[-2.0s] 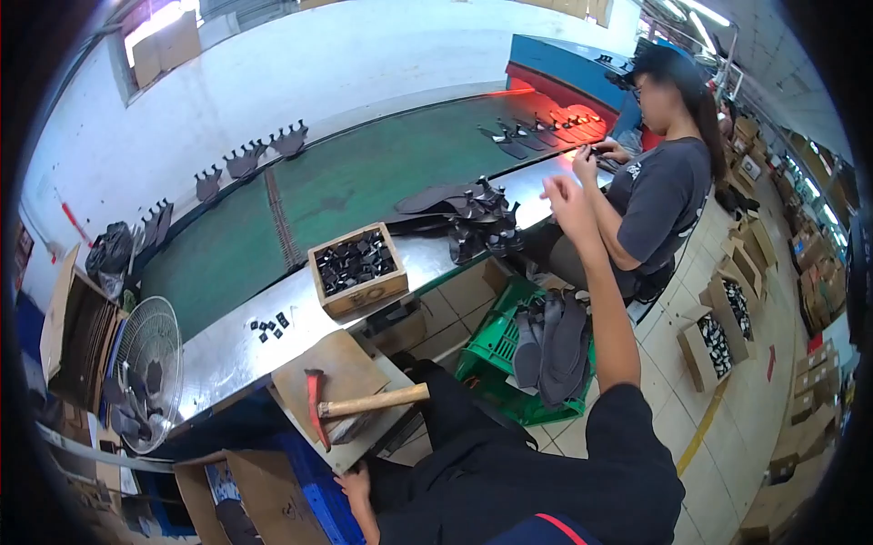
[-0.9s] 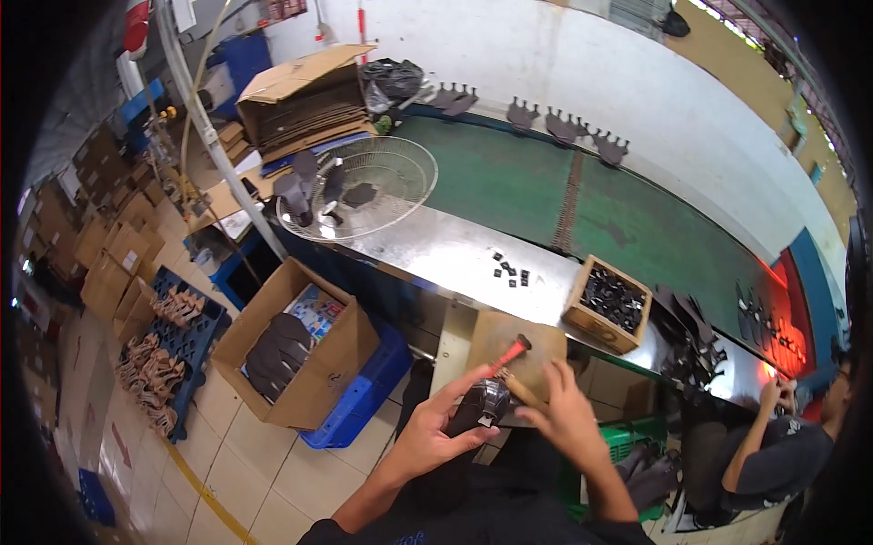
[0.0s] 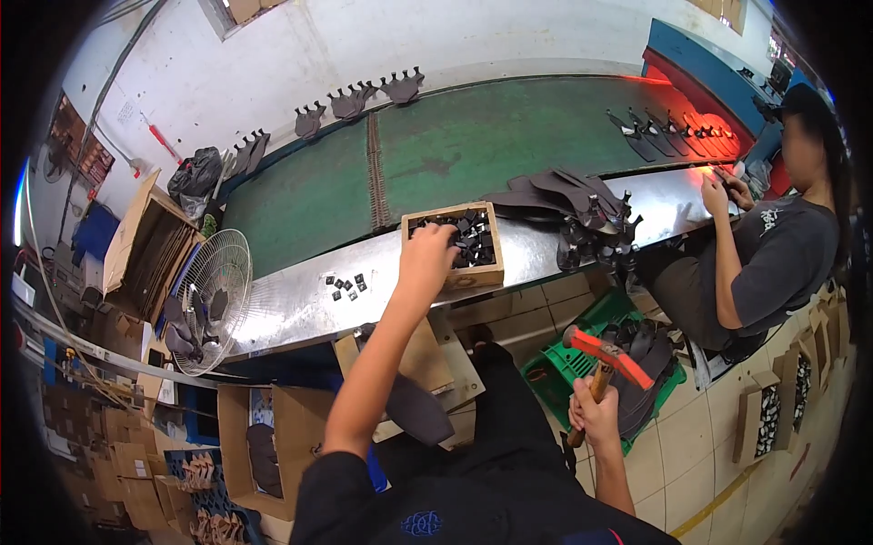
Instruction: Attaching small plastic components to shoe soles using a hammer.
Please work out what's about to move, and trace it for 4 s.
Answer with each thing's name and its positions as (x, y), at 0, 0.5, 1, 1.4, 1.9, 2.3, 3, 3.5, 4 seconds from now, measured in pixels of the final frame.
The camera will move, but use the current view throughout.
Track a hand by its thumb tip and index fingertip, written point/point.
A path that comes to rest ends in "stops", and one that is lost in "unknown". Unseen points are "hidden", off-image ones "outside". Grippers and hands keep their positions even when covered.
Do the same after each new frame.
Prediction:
red-headed hammer with wooden handle: (602, 379) (587, 361) (464, 368) (431, 324) (403, 327) (402, 337) (410, 354) (445, 345) (441, 330)
dark heeled shoe sole: (406, 399) (406, 399) (406, 399) (419, 389) (441, 392) (441, 394) (436, 398) (432, 394) (442, 431)
small black plastic heel tip: hidden (437, 250) (402, 385) (393, 344) (388, 343) hidden hidden (391, 345) (414, 391)
left hand: (452, 249)/(450, 232) (430, 243)/(436, 240) (393, 388)/(383, 367) (386, 341)/(373, 327) (396, 352)/(385, 344) (398, 352)/(386, 341) (398, 355)/(392, 341) (408, 364)/(344, 322) (414, 404)/(412, 390)
right hand: (577, 381)/(584, 403) (551, 365)/(544, 365) (411, 387)/(408, 372) (402, 352)/(403, 343) (393, 344)/(387, 333) (409, 349)/(400, 339) (425, 386)/(414, 351) (428, 389)/(419, 355) (433, 357)/(419, 325)

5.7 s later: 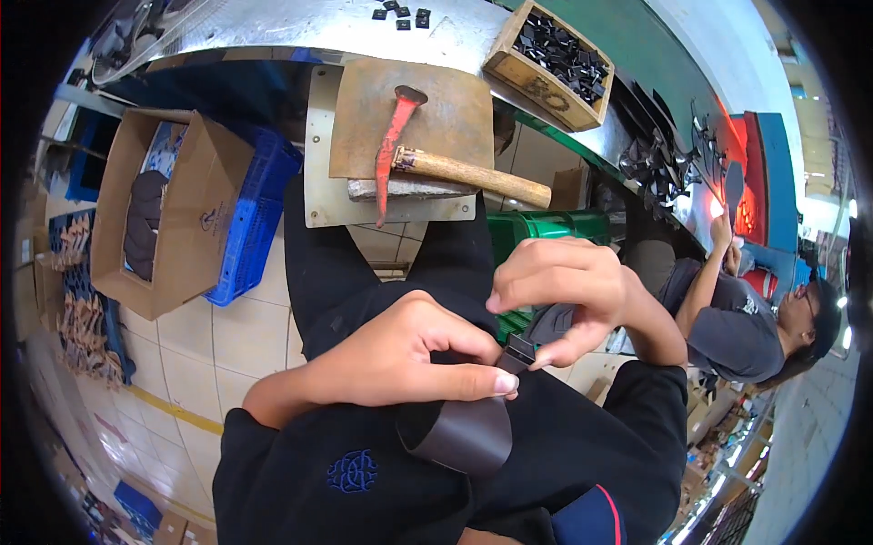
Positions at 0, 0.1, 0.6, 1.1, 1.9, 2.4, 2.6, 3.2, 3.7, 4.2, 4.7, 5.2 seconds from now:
red-headed hammer with wooden handle: (439, 168) (439, 168) (439, 168) (439, 168) (439, 168) (439, 168) (439, 168) (626, 301) (606, 260) (672, 193) (611, 201) (519, 112)
dark heeled shoe sole: (471, 422) (470, 425) (482, 412) (401, 216) outside stops
dark heeled shoe sole: hidden hidden hidden hidden (672, 139) (518, 108) (353, 188) (437, 170) stops
small black plastic heel tip: hidden hidden hidden hidden hidden hidden hidden hidden hidden (617, 158) (536, 207) (456, 140)
left hand: (504, 393)/(494, 388) (501, 388)/(491, 374) (494, 357)/(499, 331) (391, 215)/(397, 164) (433, 88)/(437, 63) (604, 172)/(663, 96) (493, 173)/(482, 43) (501, 47)/(490, 10) (527, 58)/(537, 54) (571, 163)/(624, 173) (497, 206)/(525, 198) (435, 135)/(443, 103)
right hand: (529, 364)/(506, 313) (521, 373)/(498, 322) (519, 337)/(485, 325) (590, 188)/(597, 153) (678, 151)/(690, 153) (712, 295)/(671, 199) (472, 180)/(501, 117) (599, 284)/(595, 303) (594, 251)/(588, 261) (640, 189)/(631, 154) (547, 216)/(541, 194) (469, 148)/(462, 135)

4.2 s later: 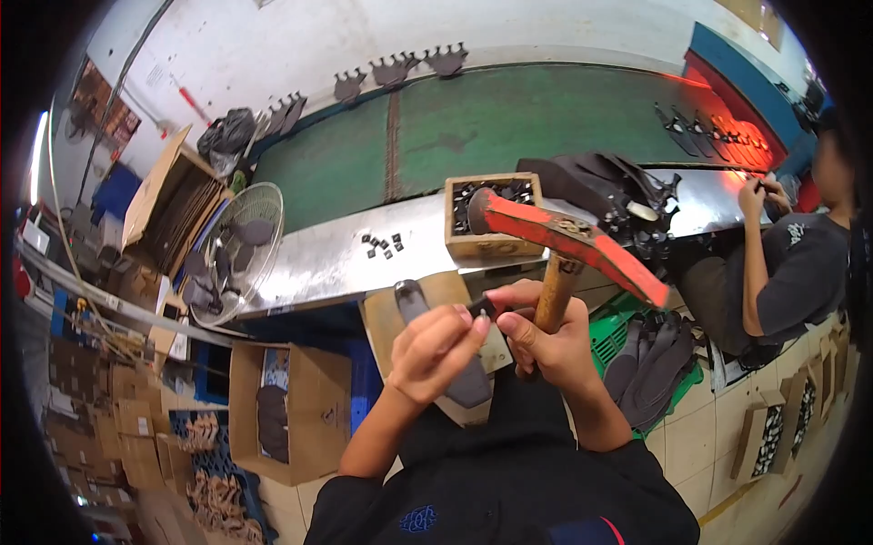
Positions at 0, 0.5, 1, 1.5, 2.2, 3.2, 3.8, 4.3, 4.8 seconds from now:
red-headed hammer with wooden handle: (557, 286) (508, 329) (459, 294) (429, 274) (419, 286) (546, 317) (438, 330) (441, 339) (441, 339)
dark heeled shoe sole: (447, 354) (447, 354) (447, 354) (457, 356) (468, 365) (476, 360) (498, 459) (508, 523) outside
small black plastic heel tip: (483, 309) (460, 364) (433, 334) (415, 301) (419, 311) (421, 313) (453, 407) (483, 466) (514, 496)
left hand: (468, 327)/(483, 320) (446, 372)/(447, 364) (424, 335)/(413, 318) (426, 311)/(413, 300) (425, 322)/(419, 306) (440, 340)/(382, 288) (456, 433)/(466, 423) (471, 489)/(492, 487) (489, 520)/(508, 511)
right hand: (504, 318)/(494, 297) (461, 368)/(459, 355) (437, 338)/(437, 328) (420, 299)/(418, 292) (432, 319)/(430, 307) (478, 370)/(476, 346) (463, 342)/(445, 316) (484, 475)/(466, 453) (505, 498)/(495, 477)

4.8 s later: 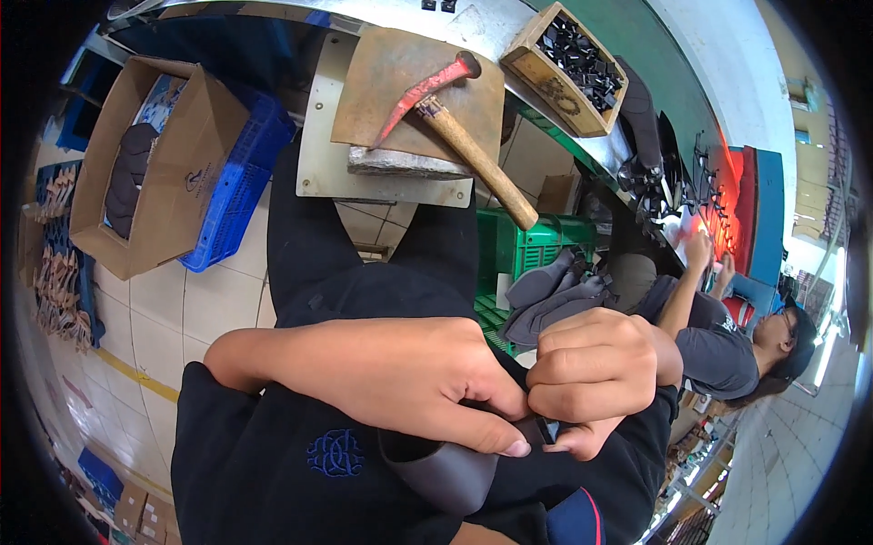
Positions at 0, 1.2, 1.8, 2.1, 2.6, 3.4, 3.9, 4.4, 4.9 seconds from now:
red-headed hammer with wooden handle: (454, 136) (454, 136) (464, 165) (537, 267) (572, 265) (671, 216) (607, 140) (548, 92) (473, 51)
dark heeled shoe sole: hidden (763, 130) (418, 171) (427, 143) (422, 130) (422, 130) (422, 130) (407, 131) (411, 176)
small black plastic heel tip: hidden hidden hidden hidden hidden (591, 176) (511, 135) (478, 96) (426, 66)
left hand: (498, 456)/(502, 439) (583, 152)/(660, 47) (416, 55)/(415, 36) (471, 32)/(449, 4) (547, 58)/(546, 52) (559, 184)/(585, 162) (484, 136)/(512, 87) (466, 86)/(460, 31) (438, 93)/(407, 17)
right hand: (543, 433)/(536, 400) (720, 200)/(730, 175) (478, 208)/(502, 187) (510, 298)/(513, 307) (551, 255)/(546, 272) (597, 223)/(601, 162) (520, 147)/(520, 136) (490, 104)/(483, 90) (439, 70)/(443, 59)

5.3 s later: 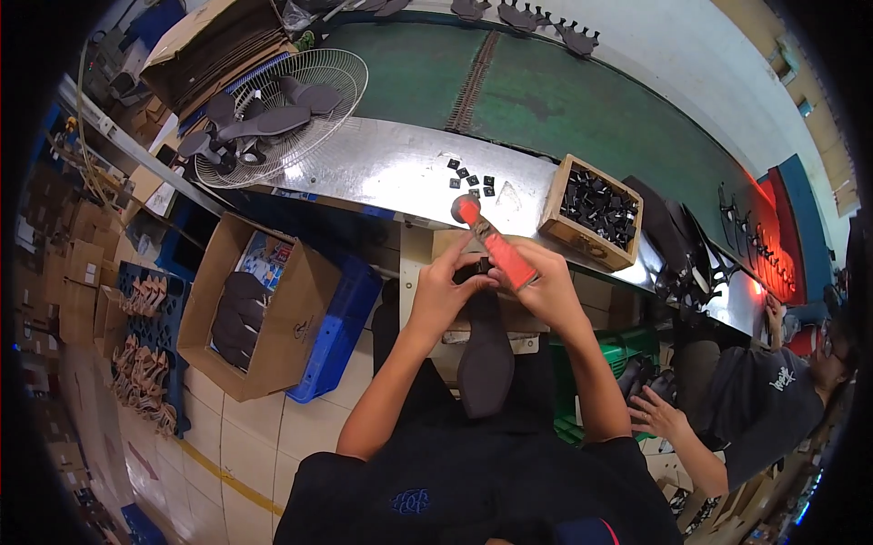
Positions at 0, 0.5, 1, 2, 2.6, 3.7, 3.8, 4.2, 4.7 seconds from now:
red-headed hammer with wooden handle: (505, 256) (531, 249) (516, 293) (572, 286) (500, 304) stops
dark heeled shoe sole: (486, 341) (484, 341) (484, 343) (485, 357) (501, 492) (580, 393) (615, 402) (631, 404) (631, 404)
small black plastic heel tip: (483, 264) (482, 263) (481, 271) (480, 285) (539, 441) (633, 330) (667, 353) hidden hidden
left hand: (488, 278)/(473, 232) (489, 275)/(488, 258) (482, 273)/(484, 259) (479, 305)/(484, 278) (530, 465)/(538, 459) (612, 349)/(607, 293) (616, 356)/(612, 313) (591, 341)/(595, 312) (609, 330)/(640, 266)
right hand: (495, 274)/(498, 257) (526, 295)/(527, 252) (522, 332)/(528, 282) (560, 324)/(579, 281) (547, 452)/(527, 425) (598, 400)/(601, 377) (634, 398)/(638, 384) (699, 327)/(701, 327) (723, 274)/(720, 264)

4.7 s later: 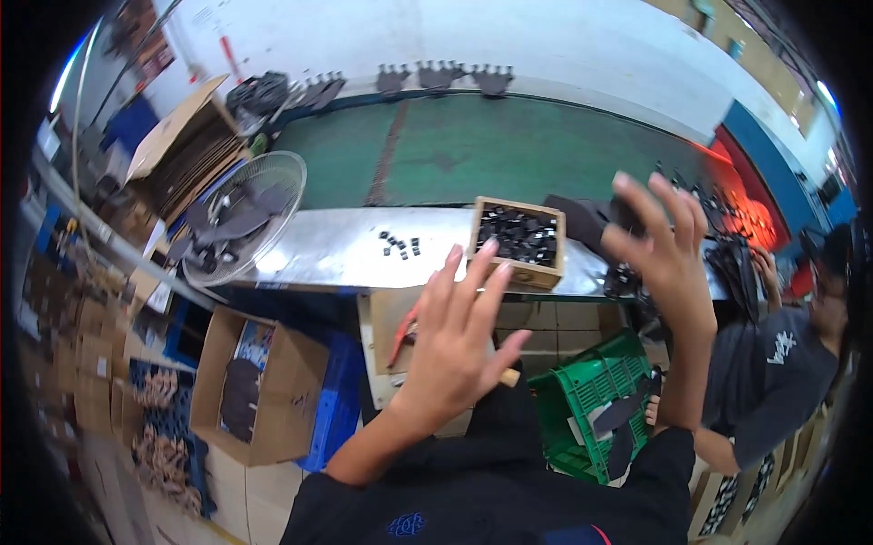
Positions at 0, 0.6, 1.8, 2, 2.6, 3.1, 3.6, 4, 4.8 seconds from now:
red-headed hammer with wooden handle: (416, 337) (484, 356) (595, 316) (527, 318) (431, 285) (424, 298) (425, 293) (417, 300) (502, 328)
dark heeled shoe sole: (630, 218) (416, 394) (429, 373) (429, 373) (435, 368) (441, 377) (440, 377) (440, 378) (434, 374)
small black plastic heel tip: hidden hidden (509, 298) (466, 339) (414, 299) hidden hidden hidden (418, 311)
left hand: (513, 336)/(505, 271) (402, 318)/(393, 306) (497, 282)/(504, 275) (459, 341)/(447, 313) (424, 315)/(419, 300) (430, 322)/(421, 311) (427, 320)/(425, 307) (426, 317)/(421, 305) (432, 331)/(396, 280)
right hand: (629, 247)/(615, 239) (509, 389)/(518, 368) (551, 338)/(547, 309) (475, 344)/(473, 324) (422, 302)/(429, 296) (427, 315)/(430, 304) (427, 312)/(426, 299) (425, 315)/(420, 293) (483, 378)/(482, 324)

